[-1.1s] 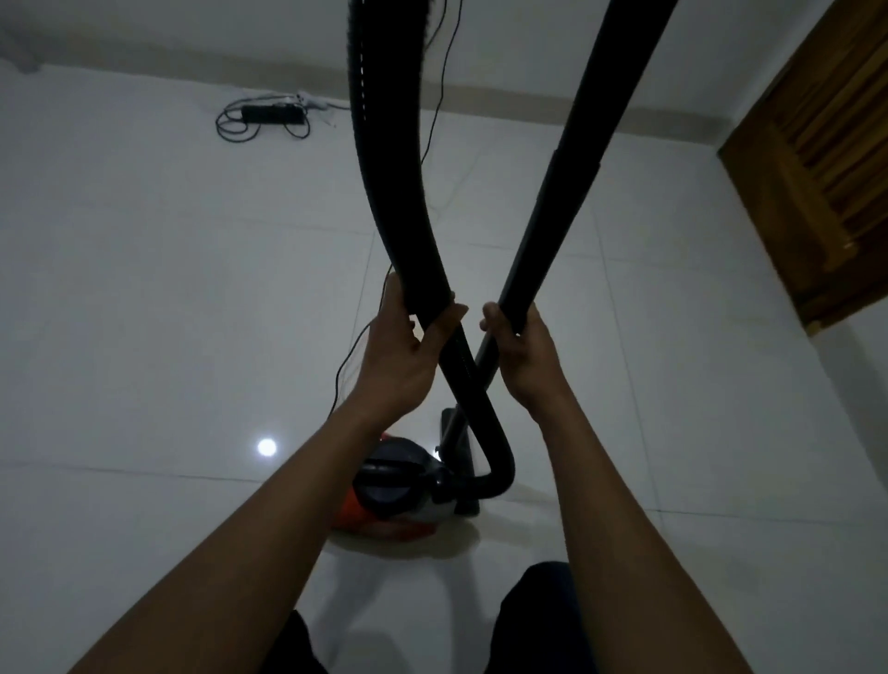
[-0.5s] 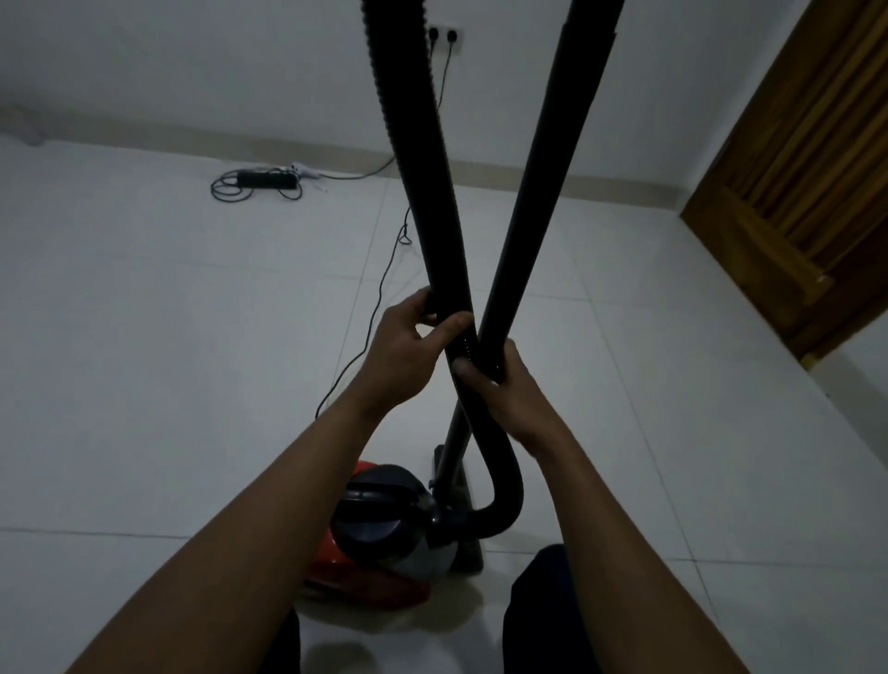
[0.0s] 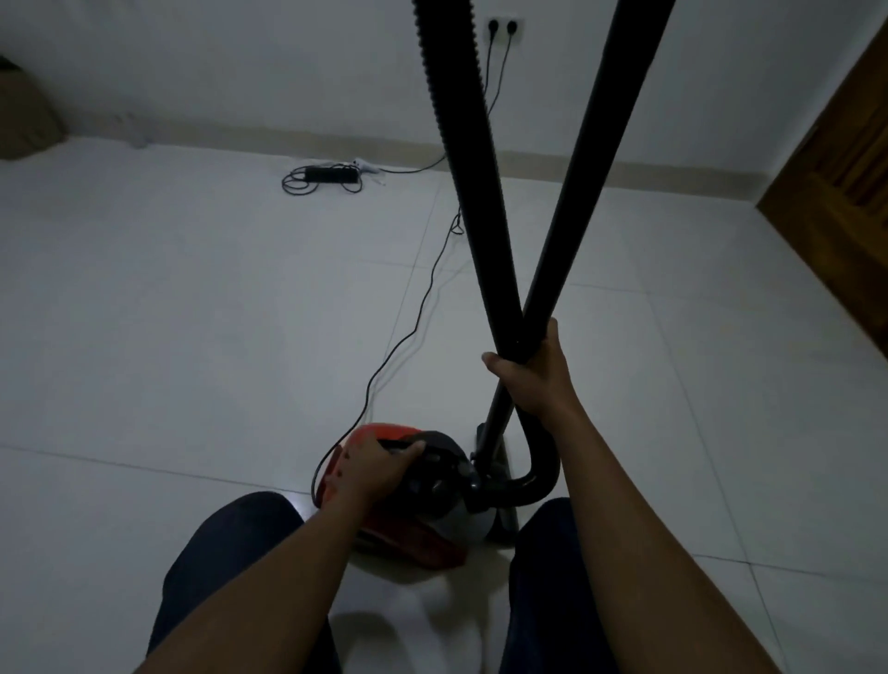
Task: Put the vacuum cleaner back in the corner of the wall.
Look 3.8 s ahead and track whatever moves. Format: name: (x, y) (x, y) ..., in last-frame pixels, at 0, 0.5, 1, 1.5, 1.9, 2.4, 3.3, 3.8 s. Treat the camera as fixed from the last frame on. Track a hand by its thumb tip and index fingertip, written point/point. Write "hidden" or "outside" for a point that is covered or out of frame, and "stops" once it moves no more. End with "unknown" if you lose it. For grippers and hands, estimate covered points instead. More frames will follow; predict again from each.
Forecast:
red and black canister vacuum cleaner: (409, 497) (409, 497) (409, 497) (409, 497) (409, 497) (409, 492) (428, 463) (502, 305)
black extension tube with floor nozzle: (556, 264) (549, 260) (557, 258) (575, 257) (562, 255) (571, 253) (655, 275) outside
black ribbed vacuum hose: (490, 250) (486, 245) (492, 246) (511, 241) (494, 241) (495, 239) (539, 240) outside
left hand: (427, 440)/(385, 437) (414, 443)/(374, 437) (414, 445)/(392, 442) (431, 458)/(417, 431) (432, 457)/(412, 432) (432, 453)/(415, 429) (455, 408)/(441, 410) (567, 186)/(539, 216)
right hand: (485, 355)/(520, 329) (481, 354)/(514, 324) (484, 353)/(517, 327) (494, 354)/(526, 330) (484, 352)/(519, 330) (481, 336)/(522, 328) (591, 344)/(600, 343) outside

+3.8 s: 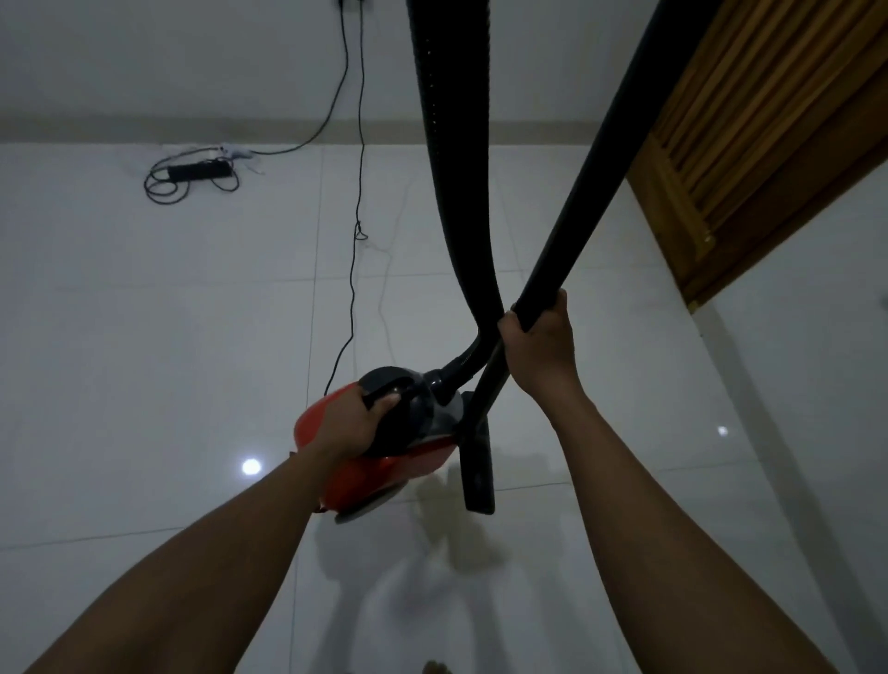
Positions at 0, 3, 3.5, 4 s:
red and black canister vacuum cleaner: (377, 438) hidden hidden (612, 89)
black extension tube with floor nozzle: (565, 250) hidden hidden (694, 0)
black ribbed vacuum hose: (465, 215) hidden hidden outside

